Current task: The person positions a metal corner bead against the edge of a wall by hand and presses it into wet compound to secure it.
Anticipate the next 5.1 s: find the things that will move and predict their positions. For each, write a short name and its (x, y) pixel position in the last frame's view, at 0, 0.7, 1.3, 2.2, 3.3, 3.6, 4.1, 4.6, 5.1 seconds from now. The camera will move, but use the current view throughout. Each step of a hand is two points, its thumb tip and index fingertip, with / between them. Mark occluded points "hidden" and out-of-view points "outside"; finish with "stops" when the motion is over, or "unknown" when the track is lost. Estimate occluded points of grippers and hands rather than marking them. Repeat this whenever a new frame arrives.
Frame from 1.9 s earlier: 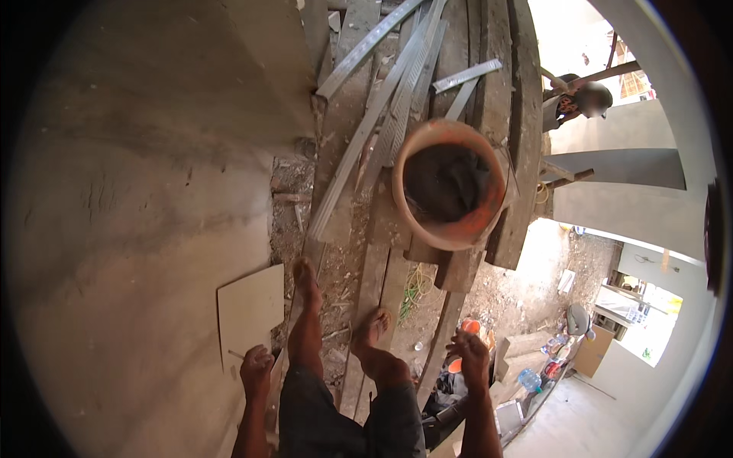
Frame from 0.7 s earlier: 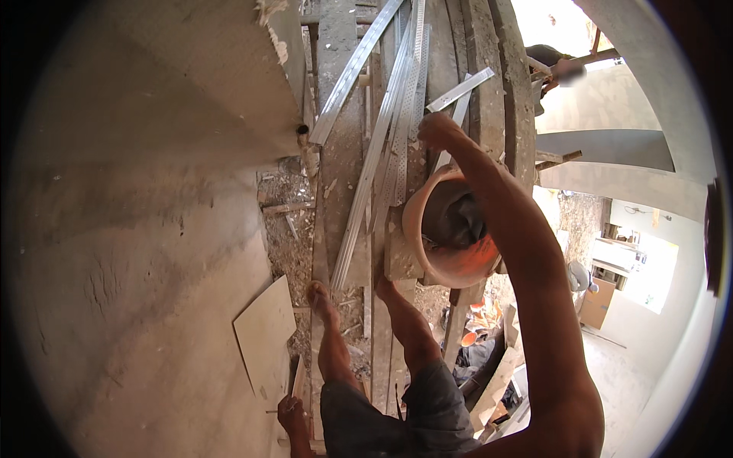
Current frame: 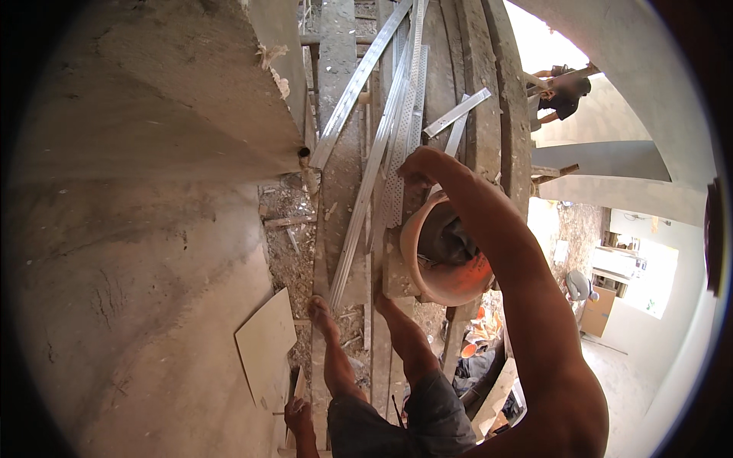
perforated metal corner bead: (399, 149) (395, 146) (401, 151) (392, 192) (314, 293) (331, 261) (283, 320) (126, 272) hidden
long metal strip: (368, 177) (368, 177) (322, 182) (348, 175) stops
cigarette: (278, 413) (264, 401) (255, 376) (234, 307) (173, 396) (146, 407) (103, 451) hidden hidden
left hand: (306, 402)/(294, 396) (294, 393)/(284, 385) (265, 305)/(271, 297) (282, 312)/(268, 290) (238, 403)/(216, 388) (205, 411)/(186, 401) (121, 418)/(101, 413) unknown
right hand: (397, 182)/(408, 184) (394, 161)/(393, 162) (402, 167)/(397, 174) (327, 325)/(332, 306) (317, 349)/(284, 289) (291, 353)/(257, 315) (178, 361)/(175, 329) (93, 323)/(86, 233) unknown

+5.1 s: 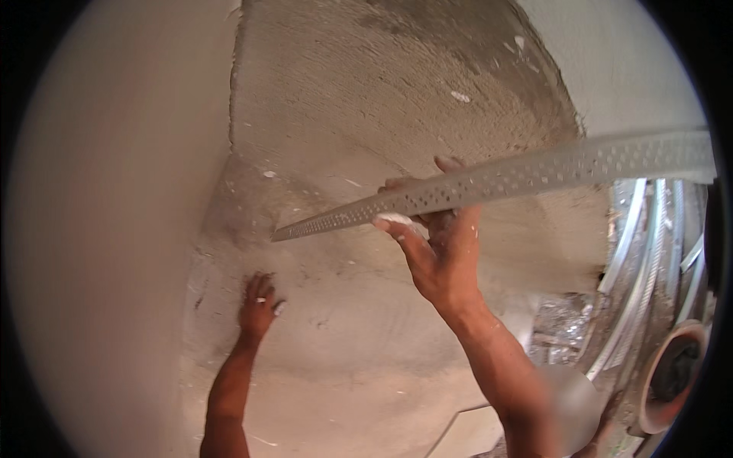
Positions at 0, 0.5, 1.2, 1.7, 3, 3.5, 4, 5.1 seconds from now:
perforated metal corner bead: (441, 192) (366, 30) (259, 9) (245, 2) outside outside outside (580, 297)
right hand: (387, 216)/(437, 155) (269, 131)/(349, 21) (244, 50)/outside (216, 58)/outside (239, 49)/outside (305, 76)/(320, 32) (288, 80)/(317, 23) (527, 291)/(556, 266)

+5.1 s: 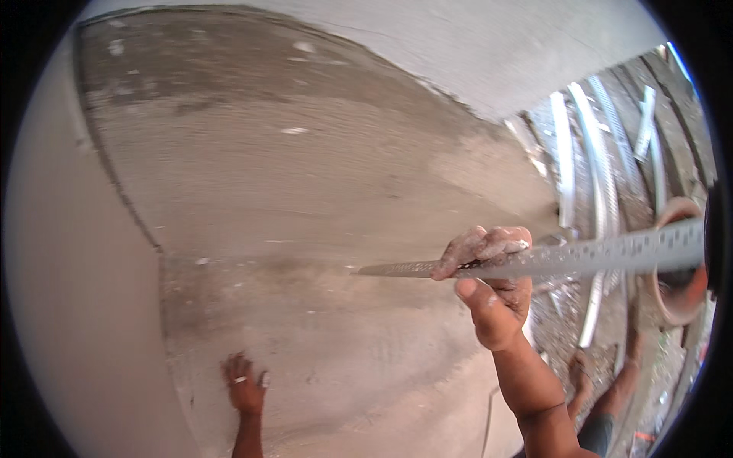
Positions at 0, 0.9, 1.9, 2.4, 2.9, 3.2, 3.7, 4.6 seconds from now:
perforated metal corner bead: (527, 262) (649, 228) (461, 343) (467, 413) (417, 410) (418, 412) (514, 380) (520, 296)
left hand: (266, 377)/(249, 363) (252, 370)/(237, 355) (256, 369)/(238, 352) (331, 430)/(334, 425) (383, 428)/(428, 426) (406, 409)/(445, 392) (477, 366)/(473, 363) (531, 328)/(509, 313)
right hand: (461, 284)/(481, 244) (589, 354)/(600, 315) (574, 338)/(554, 310) (470, 409)/(452, 393) (439, 390)/(435, 390) (435, 371)/(433, 373) (471, 343)/(462, 311) (512, 322)/(488, 306)

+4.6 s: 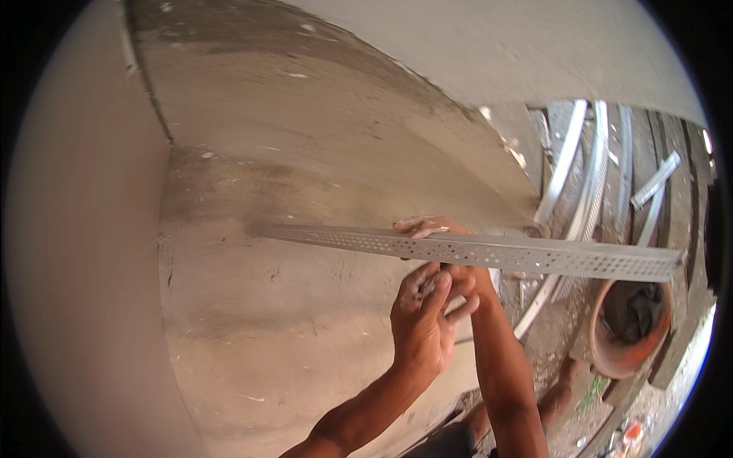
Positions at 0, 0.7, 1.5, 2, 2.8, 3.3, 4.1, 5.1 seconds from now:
perforated metal corner bead: (441, 247) (343, 124) (202, 4) outside outside outside outside outside
cigarette: hidden (221, 276) (235, 276) (238, 274) stops
left hand: (443, 277)/(436, 261) (250, 282)/(225, 263) (258, 280)/(232, 264) stops
right hand: (427, 264)/(415, 245) (314, 136)/(305, 123) (178, 44)/(186, 48) (147, 23)/(164, 23) (144, 17)/(158, 15) (133, 34)/(151, 11) (171, 25)/(178, 9) (215, 55)/(239, 36)

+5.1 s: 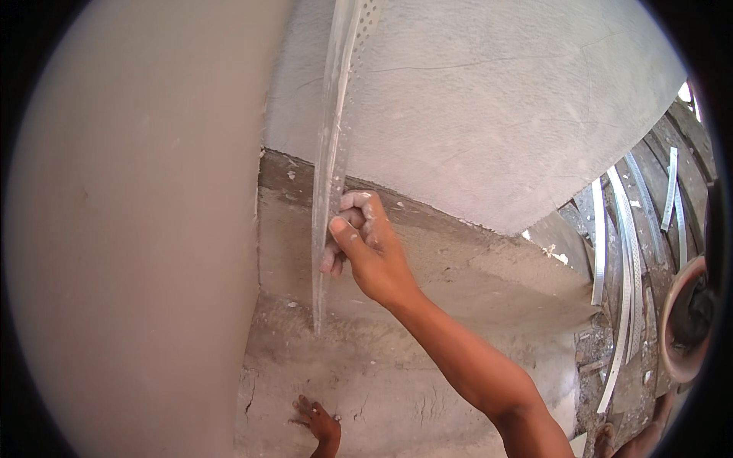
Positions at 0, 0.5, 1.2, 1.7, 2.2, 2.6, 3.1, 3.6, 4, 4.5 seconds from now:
perforated metal corner bead: (331, 155) (306, 163) (405, 209) (438, 252) (433, 301) (426, 290) (394, 309) (379, 274) (363, 235) (344, 217)
left hand: (339, 417)/(314, 406) (337, 419)/(315, 407) (336, 420)/(310, 407) (337, 418)/(315, 404) (338, 419)/(313, 404) (337, 418)/(313, 404) (337, 418)/(313, 404) (356, 421)/(337, 414) (394, 414)/(407, 416) (358, 355)/(377, 344)
right hand: (332, 223)/(341, 207) (284, 228)/(312, 199) (419, 305)/(426, 265) (535, 360)/(539, 313) (518, 380)/(517, 351) (507, 379)/(506, 365) (489, 378)/(486, 365) (444, 352)/(440, 342) (408, 332)/(404, 323) (376, 305)/(372, 297)

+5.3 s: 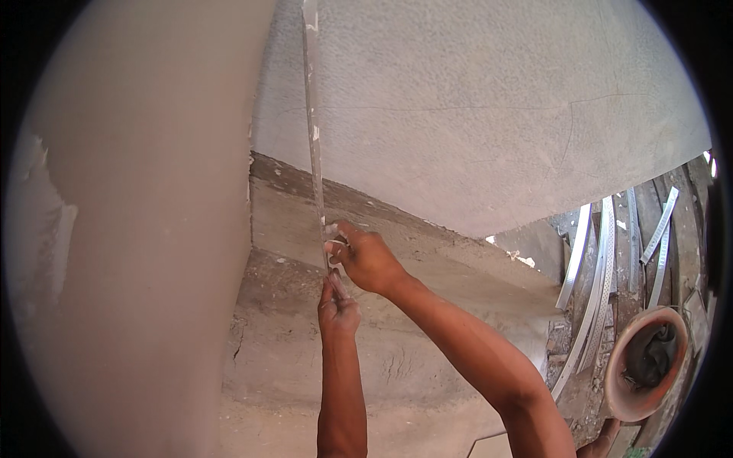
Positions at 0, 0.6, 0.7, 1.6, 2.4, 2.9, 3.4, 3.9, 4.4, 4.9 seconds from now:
perforated metal corner bead: (316, 160) (301, 161) (301, 162) (285, 147) (248, 120) (248, 127) (249, 123) (244, 119) (252, 124) (266, 133)
left hand: (322, 279)/(331, 271) (311, 272)/(320, 264) (316, 270)/(324, 264) (272, 243)/(280, 232) (385, 453)/(381, 441) outside/(390, 452) outside/(393, 452) outside/(397, 453) outside/(402, 453) outside/(406, 455)
right hand: (330, 246)/(331, 238) (314, 250)/(322, 221) (315, 251)/(326, 223) (275, 215)/(289, 183) (246, 188)/(256, 159) (249, 179)/(253, 152) (247, 181)/(252, 150) (247, 227)/(248, 148) (243, 194)/(254, 158) (269, 189)/(281, 175)

